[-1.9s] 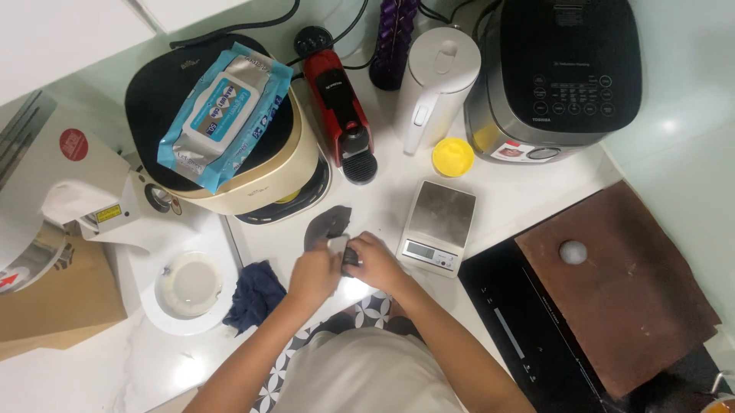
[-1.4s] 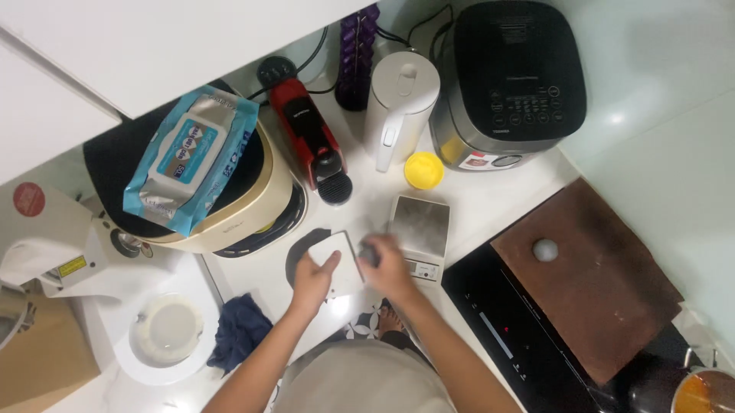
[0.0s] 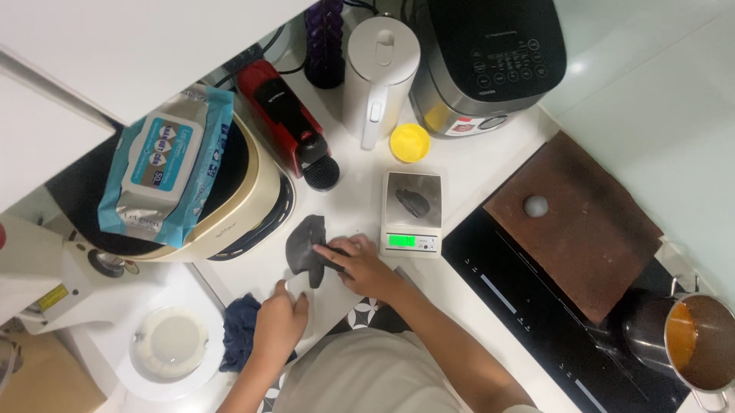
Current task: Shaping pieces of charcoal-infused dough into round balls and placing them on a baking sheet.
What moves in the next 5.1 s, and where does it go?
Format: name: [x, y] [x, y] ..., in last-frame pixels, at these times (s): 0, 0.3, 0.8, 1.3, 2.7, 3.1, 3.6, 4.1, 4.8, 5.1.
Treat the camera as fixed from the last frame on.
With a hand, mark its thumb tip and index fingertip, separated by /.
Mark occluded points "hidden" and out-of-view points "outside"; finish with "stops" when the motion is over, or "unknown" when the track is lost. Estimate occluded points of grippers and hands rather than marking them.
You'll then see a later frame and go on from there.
white plastic dough scraper: [299, 294] [321, 262] [342, 244] [341, 279] [304, 267] [314, 277] stops
charcoal dough portion: [412, 203] [412, 203] [412, 203] [412, 203] [414, 205] [421, 202] [427, 204] [448, 244] [456, 283] [465, 297]
left hand: [303, 294]/[284, 283] [326, 265]/[307, 254] [349, 256]/[336, 252] [341, 277]/[320, 264] [351, 242]/[340, 235] [416, 205]/[415, 197] [427, 211]/[422, 193] [450, 257]/[450, 222] [460, 302]/[464, 279] [463, 298]/[468, 291]
right hand: [345, 274]/[315, 249] [344, 268]/[342, 245] [354, 260]/[352, 253] [403, 209]/[412, 177] [406, 219]/[410, 180] [436, 224]/[430, 209] [430, 249]/[420, 249] [488, 192]/[421, 180] [496, 191]/[396, 185] [495, 201]/[384, 195]

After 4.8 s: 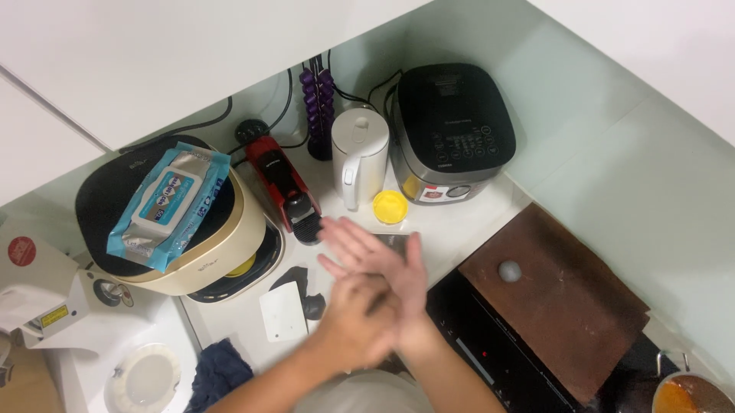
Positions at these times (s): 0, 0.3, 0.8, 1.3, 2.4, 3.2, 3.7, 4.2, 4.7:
charcoal dough portion: [377, 302] [376, 312] [357, 293] [347, 298] hidden [343, 301] [358, 317] [346, 293] [349, 317]
left hand: [394, 328]/[394, 304] [392, 322]/[392, 313] [381, 317]/[375, 295] [376, 314]/[379, 292] [397, 321]/[392, 310] [371, 300]/[361, 278] [392, 327]/[389, 311] [392, 321]/[382, 305] [380, 330]/[380, 314]
right hand: [423, 226]/[339, 219] [415, 232]/[325, 225] [386, 239]/[300, 246] [406, 227]/[315, 229] [393, 242]/[303, 247] [406, 234]/[310, 237] [400, 231]/[307, 236] [389, 243]/[299, 243] [407, 232]/[312, 233]

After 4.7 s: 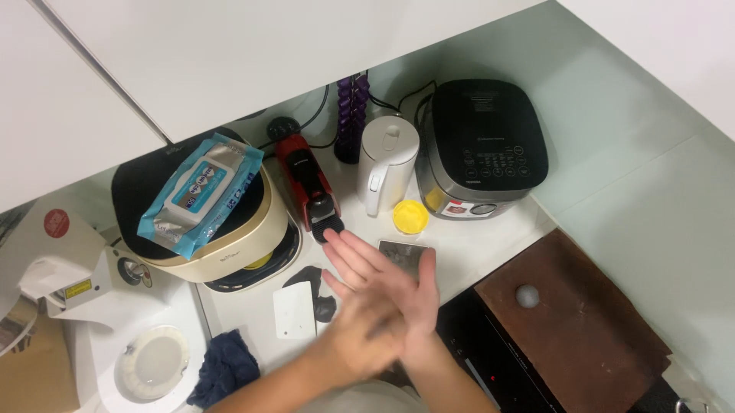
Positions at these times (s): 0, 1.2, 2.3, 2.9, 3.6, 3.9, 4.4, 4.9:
charcoal dough portion: [381, 326] [388, 326] hidden hidden [389, 331] [379, 331] [366, 349] [354, 368]
left hand: [399, 340]/[402, 324] [408, 336]/[406, 326] [413, 327]/[411, 315] [417, 321]/[410, 305] [407, 346]/[407, 330] [400, 349]/[398, 332] [375, 342]/[372, 326] [372, 369]/[374, 358]
right hand: [437, 246]/[343, 236] [442, 248]/[349, 237] [424, 251]/[327, 242] [429, 254]/[330, 241] [435, 249]/[339, 239] [428, 249]/[330, 239] [396, 269]/[295, 256] [423, 327]/[329, 290]

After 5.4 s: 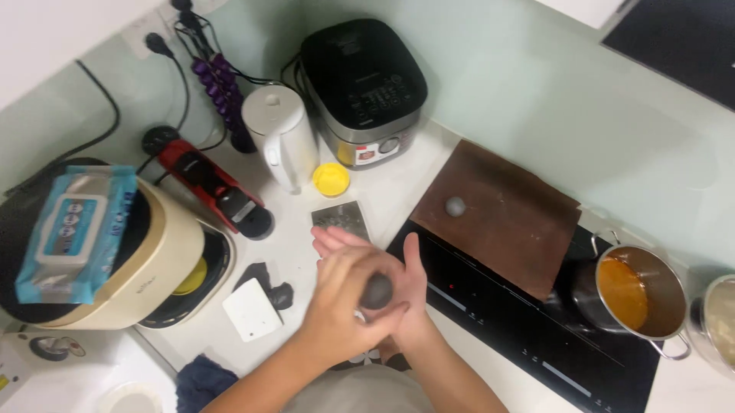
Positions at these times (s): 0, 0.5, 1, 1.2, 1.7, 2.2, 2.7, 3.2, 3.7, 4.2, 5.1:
white plastic dough scraper: [252, 310] [252, 310] [252, 310] [252, 310] [252, 310] [252, 310] [252, 310] [252, 310] [252, 310] [254, 307] [274, 287]
charcoal dough portion: [376, 291] [444, 290] [457, 289] [463, 289] [459, 285] [455, 281] [451, 277] [469, 250] [480, 202] [488, 166] [488, 166]
left hand: [397, 307]/[384, 263] [454, 313]/[468, 273] [493, 290]/[492, 279] [467, 285]/[467, 266] [468, 298]/[471, 284] [472, 301]/[473, 296] [467, 304]/[461, 260] [474, 249]/[475, 243] [478, 187]/[475, 163] [294, 276]/[287, 277] [266, 300]/[262, 298]
right hand: [421, 227]/[330, 229] [476, 237]/[403, 244] [502, 239]/[409, 245] [507, 235]/[413, 236] [505, 222]/[410, 223] [491, 224]/[398, 231] [479, 219]/[397, 229] [513, 253]/[455, 251] [559, 283]/[507, 270] [421, 252]/[424, 266] [296, 291]/[289, 279]

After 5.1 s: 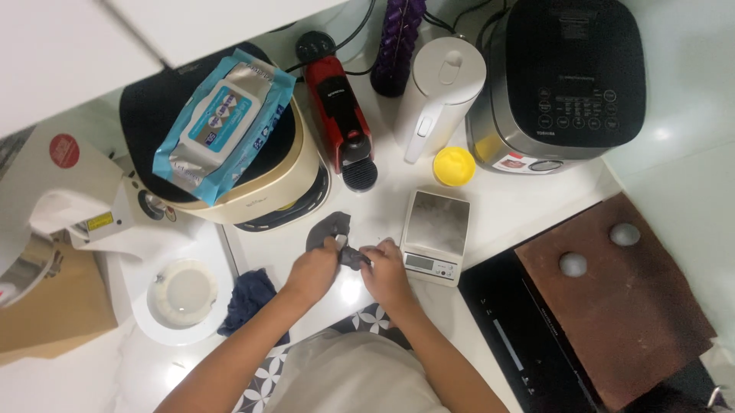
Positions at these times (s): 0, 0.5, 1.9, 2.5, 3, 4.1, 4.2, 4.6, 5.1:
white plastic dough scraper: [339, 244] [327, 269] [344, 268] [356, 268] [354, 266] [326, 258] [333, 253] [450, 235] [382, 218]
charcoal dough portion: [354, 258] [399, 240] [442, 228] [441, 232] [444, 228] [444, 228] [444, 228] [460, 243] [446, 230]
large lump of charcoal dough: [327, 229] [327, 229] [327, 229] [327, 229] [327, 229] [350, 269] stops
left hand: [329, 257]/[326, 253] [330, 262]/[331, 248] [344, 280]/[331, 272] [356, 272]/[341, 256] [356, 270]/[344, 264] [327, 257]/[309, 259] [334, 258]/[318, 254] [449, 243]/[442, 226] [386, 221]/[368, 202]
right hand: [362, 265]/[361, 250] [395, 242]/[397, 228] [358, 278]/[365, 264] [436, 239]/[444, 222] [368, 267]/[366, 253] [361, 281]/[356, 265] [375, 277]/[373, 246] [458, 243]/[461, 233] [418, 262]/[419, 251]

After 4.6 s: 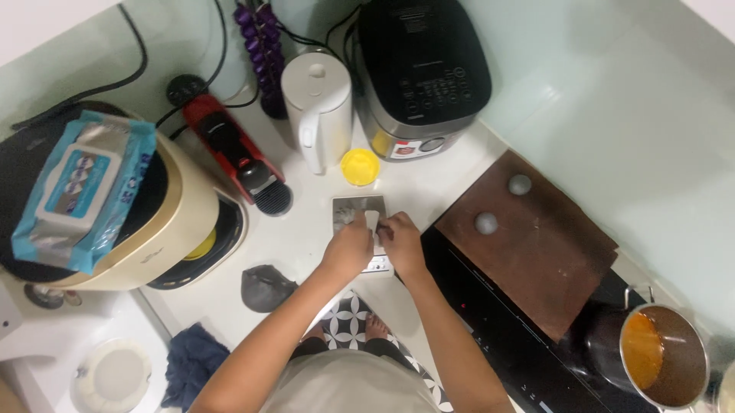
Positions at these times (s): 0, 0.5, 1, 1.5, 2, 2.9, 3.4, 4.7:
white plastic dough scraper: [371, 226] [303, 230] [258, 261] [250, 292] stops
charcoal dough portion: [382, 231] [363, 222] [363, 222] [373, 220] [368, 225] [449, 345] [429, 316] [438, 344]
left hand: [369, 234]/[360, 220] [303, 231]/[282, 219] [276, 260]/[259, 242] [379, 235]/[378, 203] [372, 229]/[372, 218] [465, 369]/[466, 355] [448, 323]/[461, 308] [453, 351]/[466, 342]
right hand: [382, 232]/[382, 221] [348, 261]/[345, 250] [368, 246]/[364, 242] [395, 266]/[394, 255] [384, 273]/[379, 253] [502, 262]/[401, 242] [475, 277]/[386, 262] [490, 289]/[389, 279]

